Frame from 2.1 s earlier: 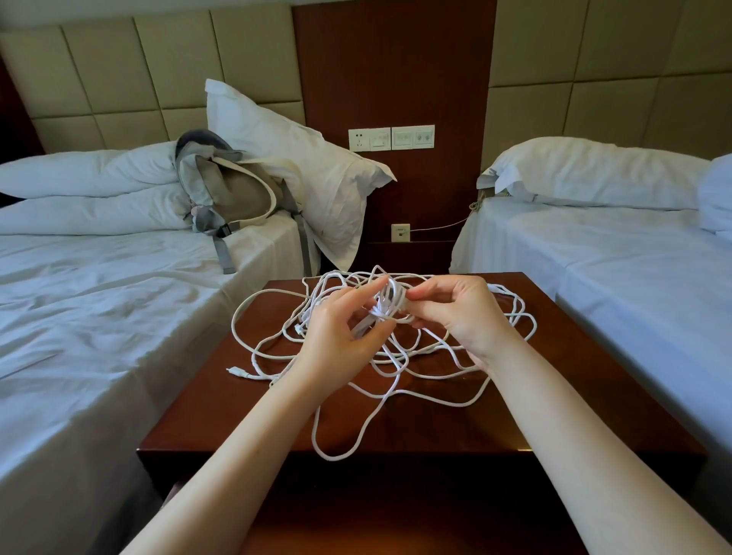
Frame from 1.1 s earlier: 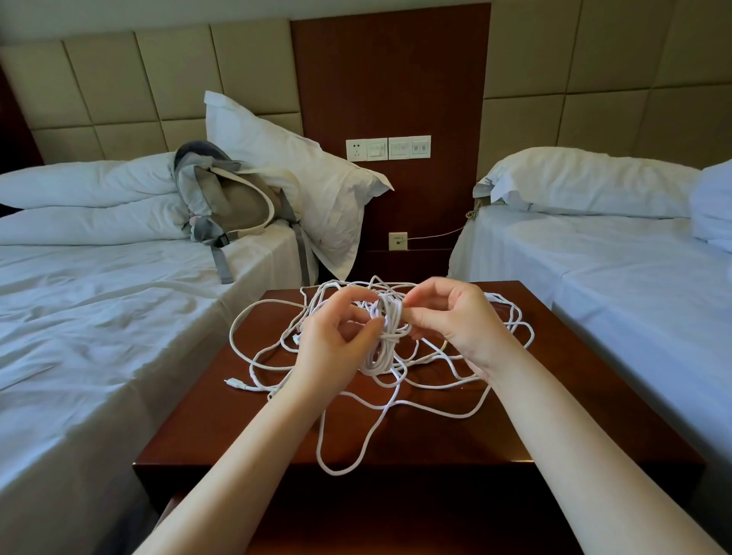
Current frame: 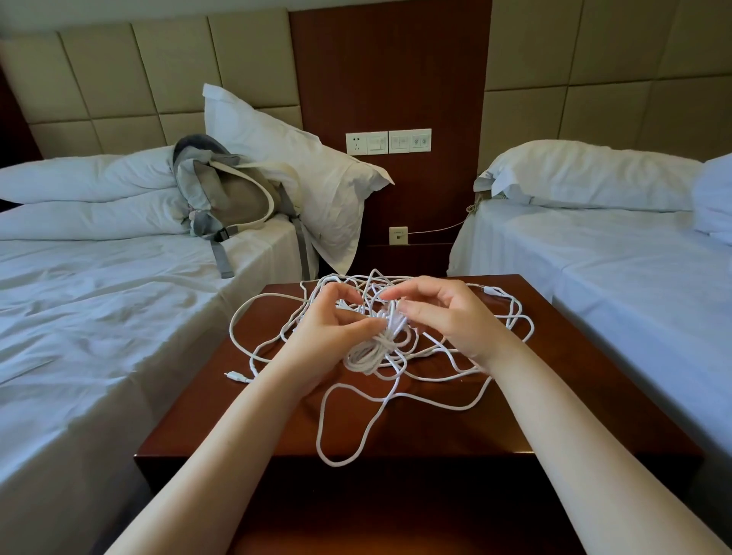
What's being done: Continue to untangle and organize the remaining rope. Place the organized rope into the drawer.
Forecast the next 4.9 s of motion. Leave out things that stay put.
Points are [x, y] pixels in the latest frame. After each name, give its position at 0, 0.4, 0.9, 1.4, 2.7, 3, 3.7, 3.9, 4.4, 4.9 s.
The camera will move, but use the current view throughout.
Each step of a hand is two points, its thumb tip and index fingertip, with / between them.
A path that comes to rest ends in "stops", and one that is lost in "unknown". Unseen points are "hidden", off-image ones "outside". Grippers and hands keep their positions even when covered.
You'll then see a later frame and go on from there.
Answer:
coiled white cable bundle: [379, 340] [374, 331] [389, 314] [385, 313] outside outside outside stops
long loose white cable: [387, 397] [387, 397] [387, 397] [387, 397] [387, 397] [387, 397] [387, 397] [387, 397] [359, 389] [381, 385]
left hand: [384, 322]/[366, 303] [376, 315]/[365, 307] [393, 323]/[389, 315] [386, 321]/[375, 308] [183, 485]/[171, 505] [192, 500]/[179, 494] [193, 415]/[200, 420] [258, 372]/[265, 377] [304, 330]/[301, 343] [349, 377]/[336, 395]
right hand: [394, 302]/[377, 297] [388, 331]/[377, 293] [391, 315]/[388, 291] [391, 307]/[400, 302] outside/[225, 552] outside [255, 479]/[238, 476] [329, 406]/[310, 404] [357, 402]/[358, 388] [405, 387]/[410, 390]

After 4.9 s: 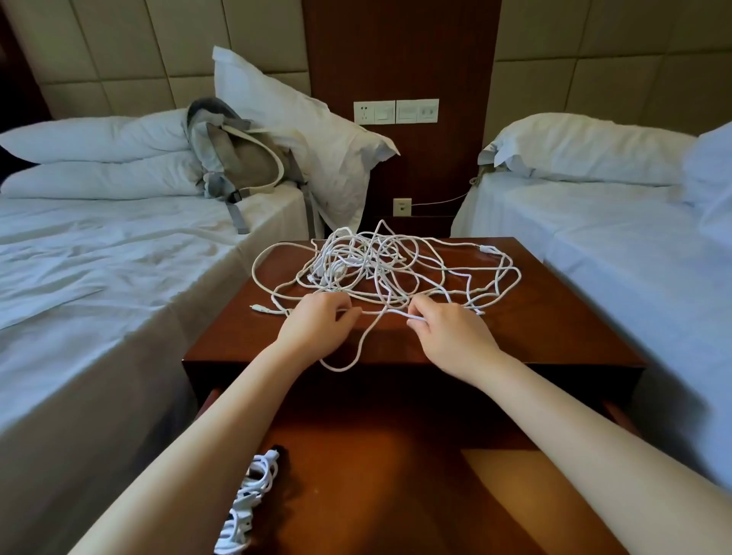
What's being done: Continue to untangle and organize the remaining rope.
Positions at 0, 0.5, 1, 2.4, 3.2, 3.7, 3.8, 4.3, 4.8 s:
long loose white cable: [385, 311] [403, 309] [380, 314] [438, 226] [435, 235] [433, 235] [429, 231] [398, 202] [416, 196]
left hand: [359, 306]/[348, 321] [373, 306]/[374, 308] [301, 290]/[298, 297] [435, 255]/[425, 259] [421, 270]/[413, 275] [456, 280]/[452, 265] [454, 275]/[449, 275] [423, 216]/[432, 222] [438, 269]/[426, 240]
right hand: [405, 314]/[410, 317] [420, 300]/[422, 311] [436, 304]/[436, 315] [475, 224]/[464, 237] [471, 187]/[449, 211] [460, 183]/[437, 208] [455, 174]/[427, 201] [403, 247]/[399, 252] [456, 219]/[445, 239]

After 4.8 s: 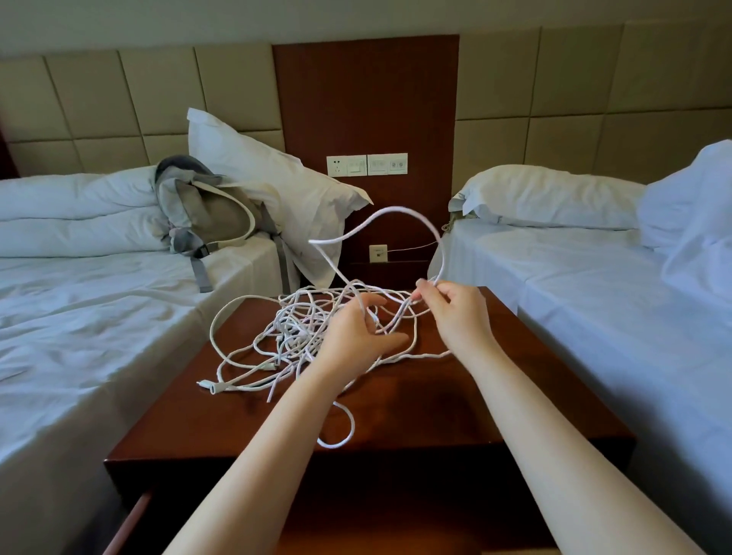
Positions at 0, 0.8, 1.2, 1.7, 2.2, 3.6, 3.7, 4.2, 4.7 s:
long loose white cable: [377, 257] [365, 244] [367, 257] [350, 284] [361, 327] [370, 326] [372, 314] [307, 314] [358, 297]
left hand: [405, 333]/[391, 302] [387, 325]/[377, 310] [395, 298]/[390, 334] [348, 259]/[367, 283] [336, 299]/[308, 339] [397, 297]/[395, 330] [391, 288]/[396, 317] [277, 262]/[303, 274] [353, 280]/[360, 322]
right hand: [420, 280]/[410, 300] [424, 249]/[414, 268] [434, 235]/[400, 251] [383, 332]/[381, 324] [412, 311]/[415, 332] [388, 303]/[377, 318] [382, 314]/[371, 329] [341, 342]/[355, 360] [379, 281]/[375, 283]

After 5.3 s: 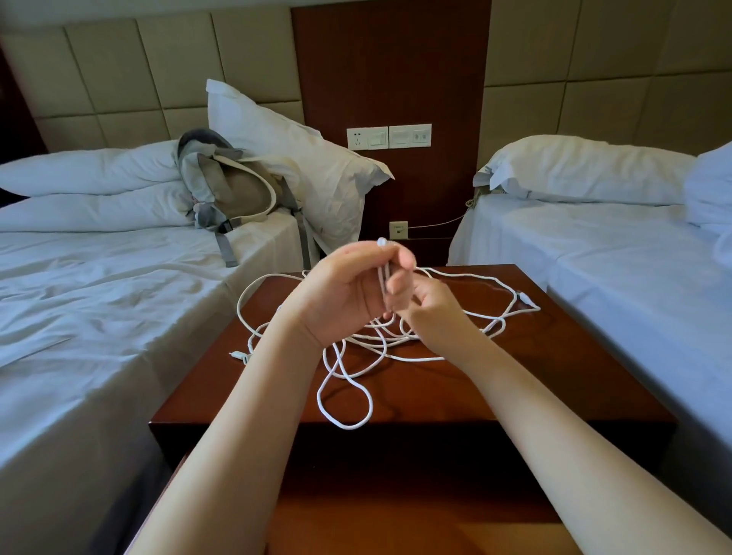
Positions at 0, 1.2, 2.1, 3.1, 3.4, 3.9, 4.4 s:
long loose white cable: [383, 277] [371, 308] [342, 262] [384, 258] [378, 277] [329, 256] [326, 263]
left hand: [395, 249]/[416, 271] [384, 270]/[363, 323] [298, 222]/[297, 247] [369, 257]/[357, 289] [385, 272]/[365, 294] [316, 229]/[329, 230] [327, 259]/[334, 280]
right hand: [385, 294]/[376, 309] [385, 289]/[379, 295] [379, 255]/[369, 269] [448, 263]/[440, 265] [416, 251]/[410, 239] [375, 315]/[388, 330] [398, 287]/[399, 305]

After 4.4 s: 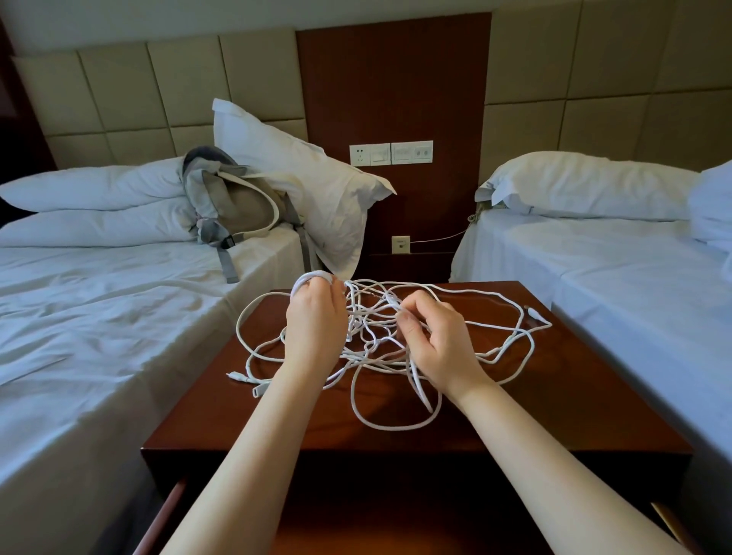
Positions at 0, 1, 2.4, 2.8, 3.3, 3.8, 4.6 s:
long loose white cable: [326, 283] [374, 298] [357, 302] [330, 282] [298, 270] [336, 277] [396, 314]
left hand: [327, 278]/[334, 300] [388, 279]/[386, 310] [374, 303]/[356, 327] [347, 281]/[343, 293] [311, 267]/[315, 291] [340, 273]/[331, 299] [393, 334]/[378, 350]
right hand: [399, 307]/[399, 325] [392, 312]/[379, 325] [404, 305]/[404, 305] [390, 321]/[395, 314] [404, 344]/[393, 307] [387, 316]/[390, 309] [433, 281]/[436, 304]

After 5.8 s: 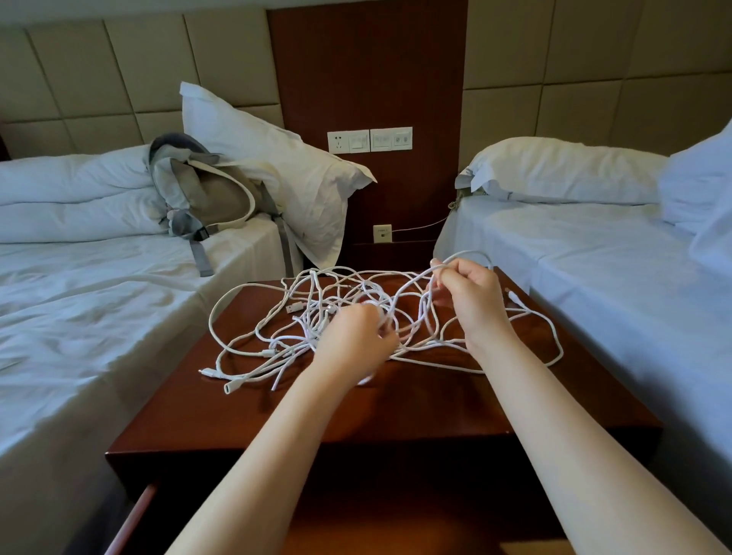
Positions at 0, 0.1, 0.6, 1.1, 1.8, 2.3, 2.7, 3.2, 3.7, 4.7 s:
long loose white cable: [389, 307] [360, 295] [344, 288] [363, 280] [304, 272] [359, 304] [315, 272] [319, 274] [354, 283] [313, 265]
left hand: [390, 325]/[381, 347] [352, 303]/[349, 324] [353, 287]/[329, 316] [375, 260]/[380, 293] [311, 265]/[330, 291] [368, 286]/[351, 317] [313, 243]/[302, 272] [321, 262]/[318, 281] [360, 285]/[347, 311] [303, 235]/[307, 240]
right hand: [434, 259]/[430, 286] [429, 266]/[437, 293] [418, 271]/[428, 288] [392, 305]/[395, 319] [373, 298]/[387, 309] [374, 295]/[390, 305] [371, 318]/[363, 301] [396, 305]/[378, 278] [418, 252]/[413, 257] [360, 327]/[367, 337]

